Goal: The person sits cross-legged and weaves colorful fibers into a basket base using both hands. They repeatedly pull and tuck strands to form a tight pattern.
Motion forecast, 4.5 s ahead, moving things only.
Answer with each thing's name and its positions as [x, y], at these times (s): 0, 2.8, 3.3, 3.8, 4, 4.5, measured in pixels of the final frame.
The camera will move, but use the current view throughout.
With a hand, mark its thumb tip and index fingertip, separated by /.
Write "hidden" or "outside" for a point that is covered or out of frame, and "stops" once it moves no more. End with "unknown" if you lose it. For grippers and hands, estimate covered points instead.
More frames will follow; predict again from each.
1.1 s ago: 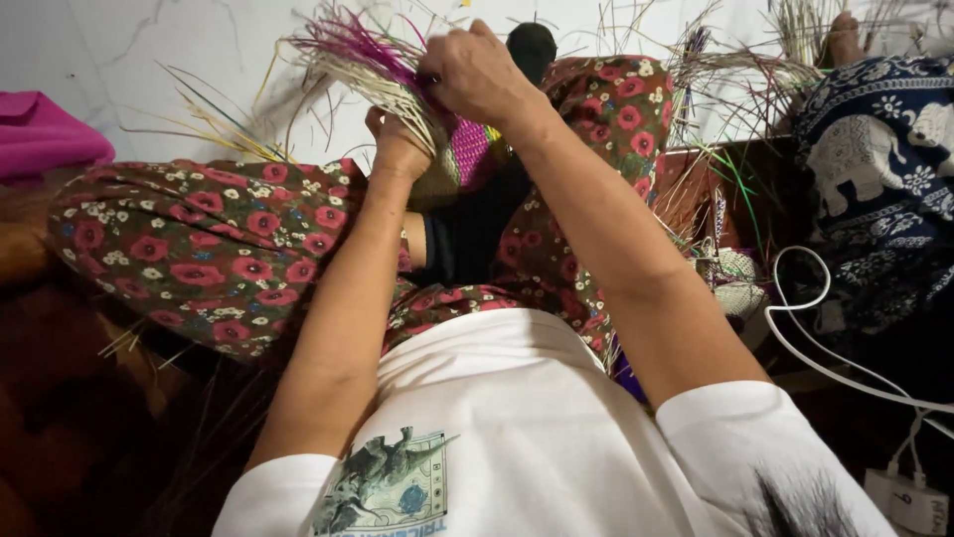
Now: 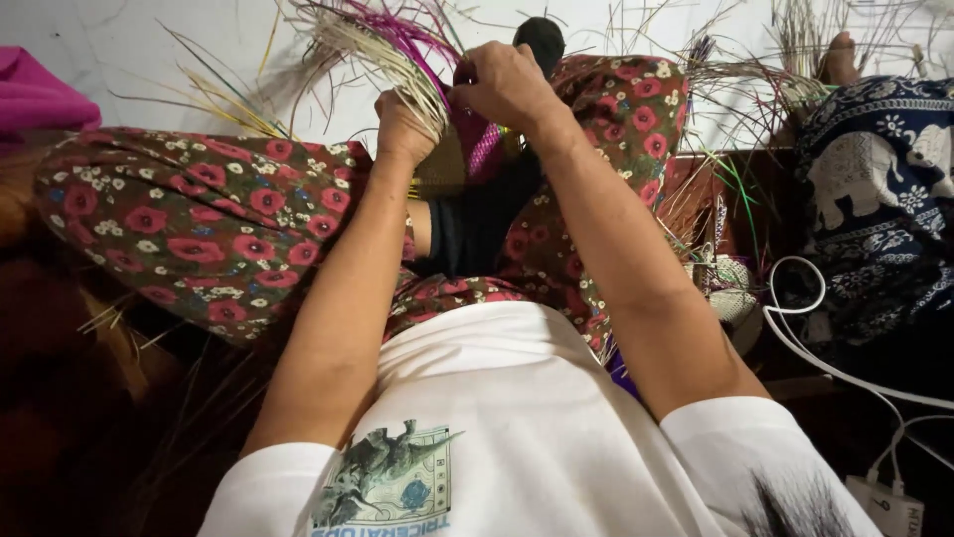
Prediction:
left hand: [426, 114]/[430, 118] [422, 119]/[430, 125] [413, 99]/[418, 109] [409, 79]/[417, 90] [410, 88]/[421, 91] [433, 70]/[431, 68]
right hand: [457, 90]/[461, 87] [487, 93]/[475, 95] [488, 86]/[481, 91] [476, 51]/[479, 68] [492, 83]/[491, 85] [488, 105]/[479, 91]

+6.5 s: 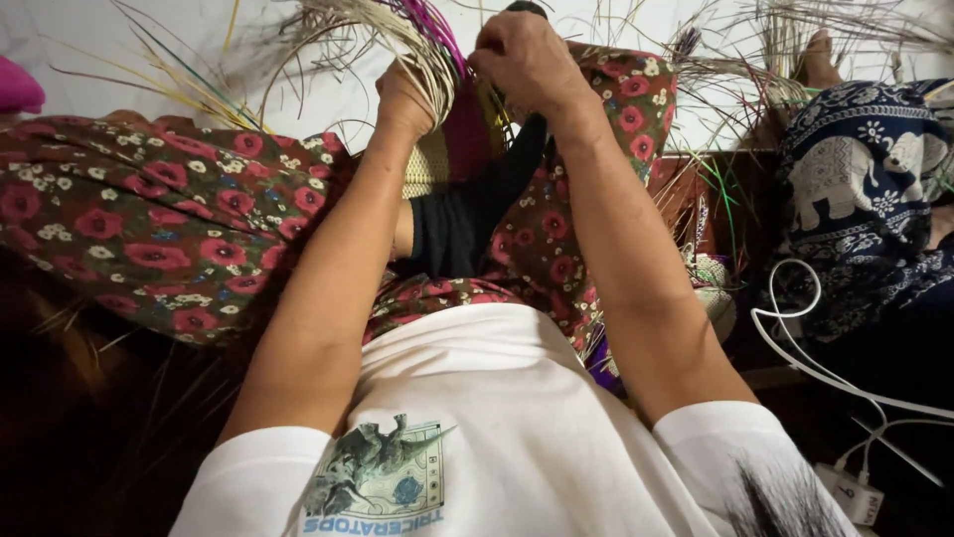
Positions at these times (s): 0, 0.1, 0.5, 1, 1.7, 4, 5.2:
partly woven basket with colorful fibers: [452, 134] [453, 134] [452, 138] [458, 131] [428, 136] [454, 146] [457, 145]
left hand: [420, 74]/[416, 78] [399, 83]/[421, 100] [399, 79]/[420, 84] [420, 93]/[435, 99] [390, 53]/[391, 56] outside [531, 214]/[533, 155]
right hand: [478, 57]/[482, 62] [478, 62]/[484, 65] [480, 79]/[474, 79] [471, 27]/[477, 28] [359, 100]/[401, 54] [633, 259]/[725, 232] [506, 57]/[479, 38]

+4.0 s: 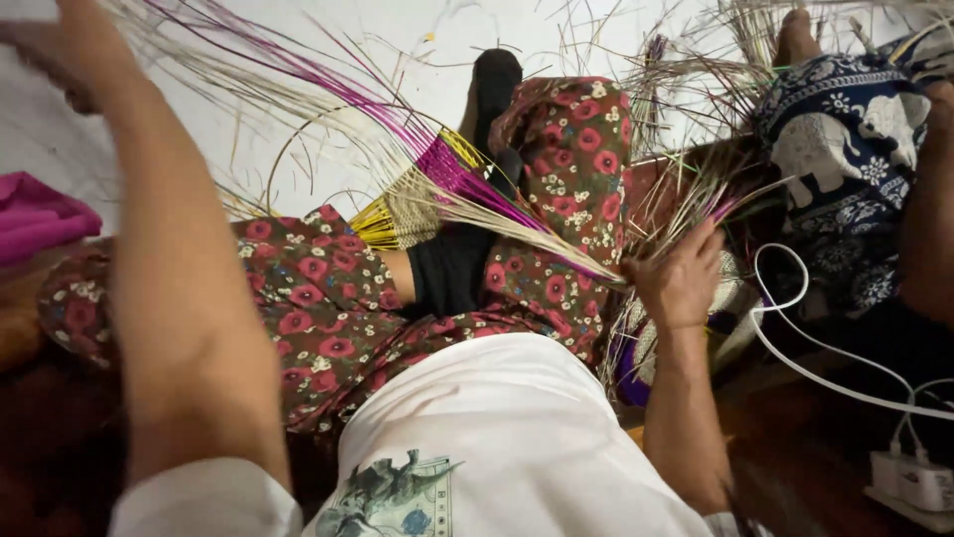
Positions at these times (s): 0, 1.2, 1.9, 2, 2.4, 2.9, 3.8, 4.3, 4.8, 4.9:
left hand: outside [510, 236]/[499, 181] [507, 251]/[509, 220] [505, 250]/[507, 219] [452, 137]/[457, 110] [424, 119]/[441, 121] [432, 92]/[438, 92] [423, 125]/[428, 127] [417, 128]/[410, 146] [418, 124]/[413, 142]
right hand: [623, 260]/[709, 217] [457, 100]/[432, 89] [446, 126]/[424, 124] [441, 126]/[428, 125] [428, 104]/[435, 116] [437, 111]/[437, 116] [441, 130]/[433, 128] [439, 102]/[433, 102] [411, 92]/[407, 90] [419, 82]/[414, 85]

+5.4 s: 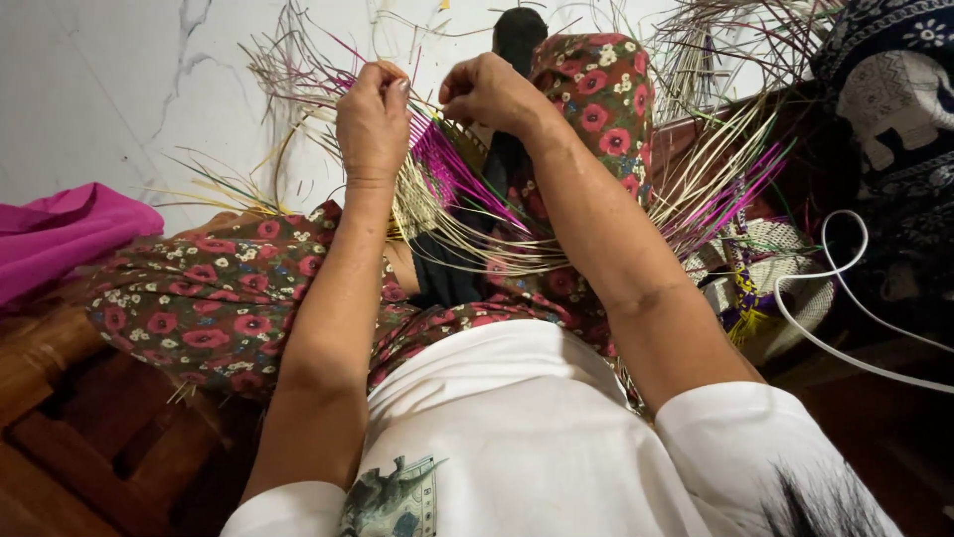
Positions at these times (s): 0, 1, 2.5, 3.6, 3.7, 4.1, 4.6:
left hand: [397, 81]/[404, 78] [423, 106]/[418, 90] [432, 54]/[410, 120] [447, 25]/[440, 60] [453, 66]/[421, 109] [417, 67]/[400, 94] [462, 27]/[465, 30]
right hand: [446, 110]/[444, 107] [427, 78]/[427, 83] [436, 98]/[443, 112] [427, 96]/[440, 101] [438, 95]/[442, 106] [432, 104]/[431, 112] [430, 90]/[439, 101]

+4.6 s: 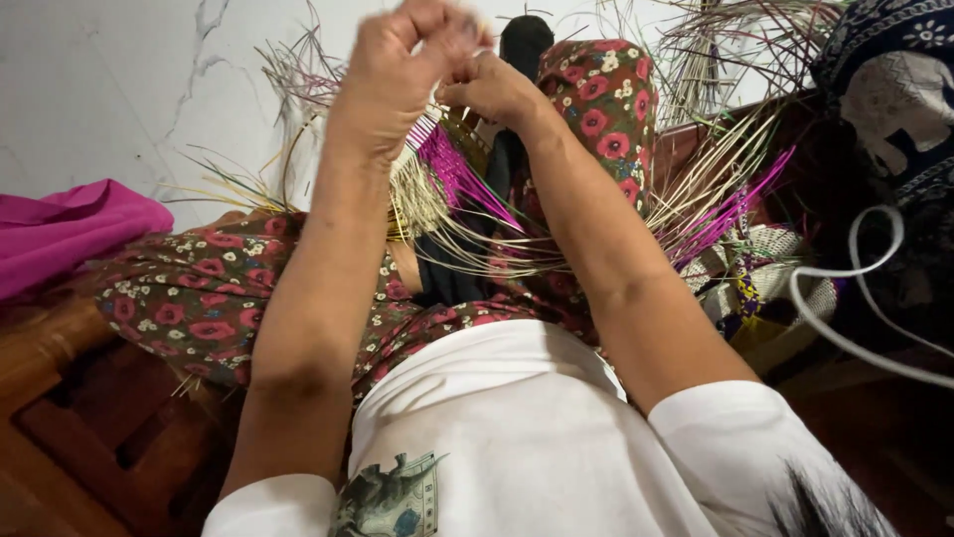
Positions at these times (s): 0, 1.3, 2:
left hand: [473, 35]/[475, 37] outside [428, 94]/[411, 106]

